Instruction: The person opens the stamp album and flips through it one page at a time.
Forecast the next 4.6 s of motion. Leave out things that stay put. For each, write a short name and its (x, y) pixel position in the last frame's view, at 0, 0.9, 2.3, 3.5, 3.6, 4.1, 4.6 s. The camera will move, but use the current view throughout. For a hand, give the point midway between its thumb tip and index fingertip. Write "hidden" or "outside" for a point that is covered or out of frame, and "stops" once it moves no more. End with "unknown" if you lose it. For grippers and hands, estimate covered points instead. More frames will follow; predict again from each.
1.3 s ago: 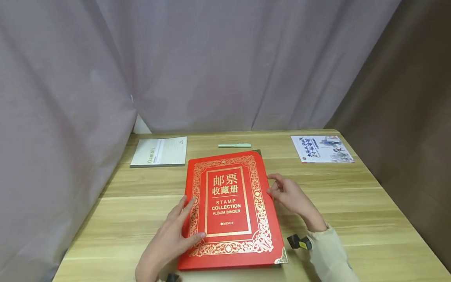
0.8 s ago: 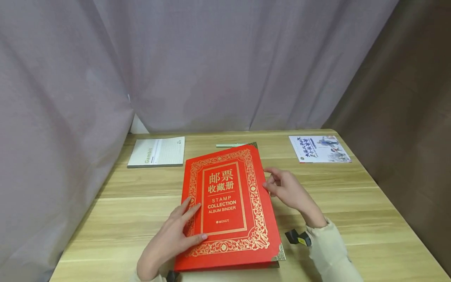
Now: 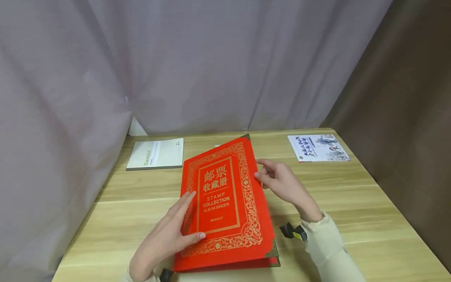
red stamp album binder: (220, 204) (215, 204) (211, 208) (202, 211) (201, 211) (189, 215) (183, 217)
left hand: (209, 212) (233, 227) (230, 232) (188, 226) (181, 226) (142, 221) (112, 226)
right hand: (262, 168) (243, 162) (241, 167) (251, 182) stops

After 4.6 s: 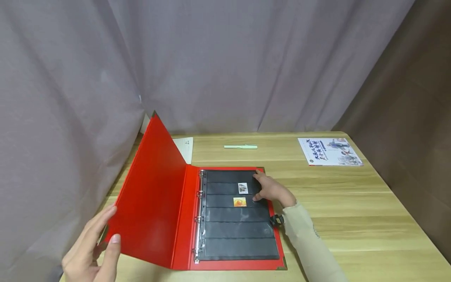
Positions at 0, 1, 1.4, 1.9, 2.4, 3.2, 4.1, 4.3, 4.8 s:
left hand: (123, 220) (82, 227) (72, 230) (71, 234) (74, 236) (90, 244) (103, 251) unknown

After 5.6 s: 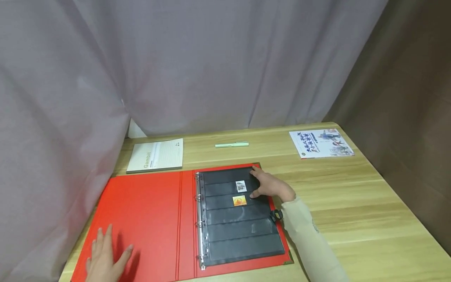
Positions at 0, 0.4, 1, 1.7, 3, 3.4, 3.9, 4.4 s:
left hand: (130, 234) (155, 226) (172, 231) stops

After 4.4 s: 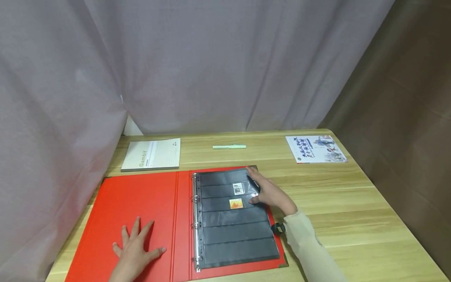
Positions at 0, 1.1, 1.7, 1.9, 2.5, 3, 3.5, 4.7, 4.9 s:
black album page with white and orange stamps: (234, 215) (234, 215) (235, 215) (235, 213) (234, 211) (231, 207) (225, 206) (210, 207) (208, 207)
right hand: (255, 183) (265, 192) (269, 194) (269, 194) (267, 186) (259, 180) (250, 176) (218, 173) (217, 174)

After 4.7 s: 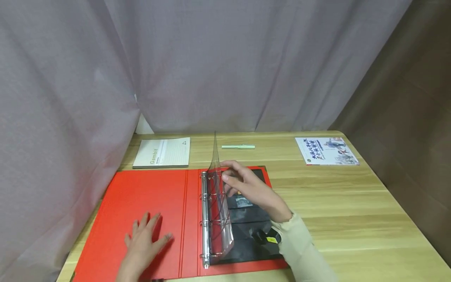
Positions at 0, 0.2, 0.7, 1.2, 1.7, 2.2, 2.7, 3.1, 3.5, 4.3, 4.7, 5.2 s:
black album page with white and orange stamps: (218, 204) (217, 204) (207, 204) (193, 202) (189, 203) (194, 204) (196, 200) (191, 202) (190, 203) (171, 209) (165, 212) (164, 215)
left hand: (175, 222) (175, 209) (192, 200) (193, 210) (184, 211) (188, 208) (189, 202) (181, 202) (179, 207) (145, 218) (134, 227) (132, 232)
right hand: (227, 171) (226, 172) (219, 182) (208, 191) (215, 190) (246, 188) (252, 191) stops

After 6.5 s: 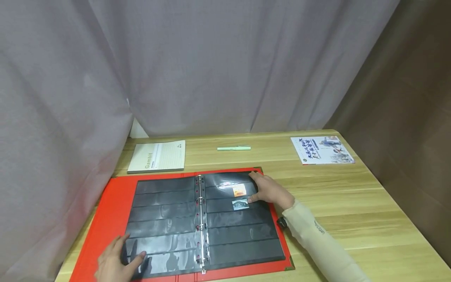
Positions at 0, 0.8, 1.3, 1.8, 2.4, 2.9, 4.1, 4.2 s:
black album page with orange and blue stamps: (240, 217) (239, 218) (240, 217) (240, 217) (240, 216) (241, 213) (236, 205) (234, 205)
left hand: (145, 244) (171, 236) (179, 233) stops
right hand: (255, 187) (259, 181) (263, 183) (273, 192) (276, 197) (280, 198) (268, 182) (266, 180)

